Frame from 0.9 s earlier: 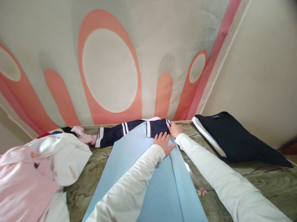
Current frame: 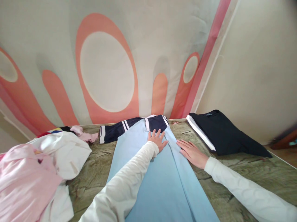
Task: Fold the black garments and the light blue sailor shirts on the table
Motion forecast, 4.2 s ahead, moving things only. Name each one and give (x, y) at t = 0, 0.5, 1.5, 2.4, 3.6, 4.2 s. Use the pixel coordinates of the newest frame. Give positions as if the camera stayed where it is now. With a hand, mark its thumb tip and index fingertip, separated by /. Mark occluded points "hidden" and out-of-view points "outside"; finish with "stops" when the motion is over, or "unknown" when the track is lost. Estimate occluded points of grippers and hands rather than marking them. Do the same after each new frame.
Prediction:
left hand: (168, 141)/(165, 132) (172, 147)/(173, 141) (179, 169)/(186, 161) (184, 155)/(184, 146) (127, 143)/(122, 137) (116, 132)/(114, 133)
right hand: (181, 151)/(176, 144) (186, 186)/(179, 165) outside (234, 200)/(228, 200) (173, 162)/(169, 149) (174, 174)/(173, 162)

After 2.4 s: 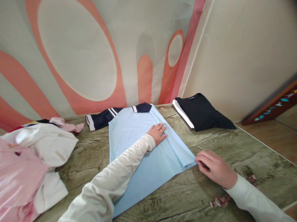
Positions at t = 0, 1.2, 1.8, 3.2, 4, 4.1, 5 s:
light blue sailor shirt: (142, 145) (140, 149) (140, 148) (150, 142) stops
left hand: (167, 136)/(167, 128) (112, 130)/(108, 126) (100, 121)/(99, 122) (147, 107)/(146, 106) (135, 157)/(131, 153) (137, 164)/(131, 162) (135, 132)/(138, 129)
right hand: (201, 162)/(196, 163) (156, 142)/(153, 132) (156, 151)/(157, 142) (141, 126)/(140, 117) (142, 124)/(144, 121) stops

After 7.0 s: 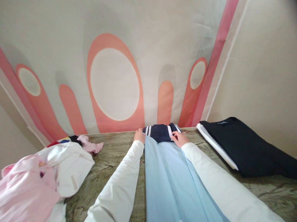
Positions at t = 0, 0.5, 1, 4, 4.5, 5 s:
light blue sailor shirt: (172, 173) (173, 176) (178, 181) (178, 177) (179, 185) (177, 180)
left hand: (145, 135)/(144, 129) (159, 158)/(158, 147) (170, 200)/(171, 176) unknown
right hand: (172, 136)/(172, 134) (174, 137)/(173, 133) (181, 131)/(179, 130) (186, 143)/(182, 140) (188, 144)/(182, 140) (184, 158)/(179, 154)

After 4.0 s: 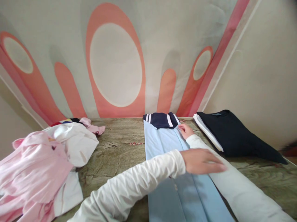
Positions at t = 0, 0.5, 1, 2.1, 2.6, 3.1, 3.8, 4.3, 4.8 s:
light blue sailor shirt: (172, 157) (173, 163) (172, 159) (171, 161) (171, 160) (172, 163) (173, 163) stops
right hand: (182, 130)/(178, 127) (183, 131)/(179, 128) (179, 141)/(175, 138) (175, 214)/(172, 213) (174, 211)/(172, 212) (177, 212)/(172, 212) (185, 219)/(173, 208) outside/(173, 206) (186, 220)/(176, 213)

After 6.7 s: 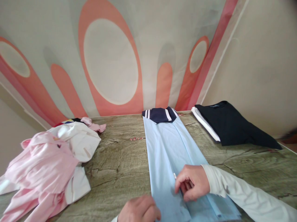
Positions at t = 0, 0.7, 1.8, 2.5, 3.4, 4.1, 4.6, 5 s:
right hand: (185, 202)/(176, 195) (173, 171)/(168, 166) (186, 154)/(185, 154) outside/(197, 213) (199, 216)/(194, 217) (188, 160)/(186, 159) (185, 143)/(180, 138) (186, 144)/(180, 137)

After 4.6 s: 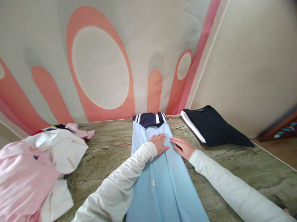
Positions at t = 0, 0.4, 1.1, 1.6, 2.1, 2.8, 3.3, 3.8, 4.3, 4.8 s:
light blue sailor shirt: (156, 158) (157, 158) (156, 158) (155, 158) (142, 162) (133, 159) (142, 157) (141, 156) (135, 156) (136, 151)
left hand: (169, 146)/(168, 137) (169, 152)/(171, 143) (178, 197)/(186, 188) (169, 184)/(171, 167) (139, 175)/(137, 174) (117, 216)/(124, 189) (79, 187)/(101, 165) (98, 188)/(100, 172) (78, 198)/(73, 183) (81, 209)/(79, 199)
right hand: (175, 146)/(170, 141) (175, 147)/(171, 140) (176, 147)/(171, 141) (176, 150)/(176, 147) (160, 189)/(161, 179) (186, 136)/(186, 131) (203, 149)/(204, 149) (201, 151)/(203, 150) (197, 146)/(198, 145) (187, 130)/(185, 130)

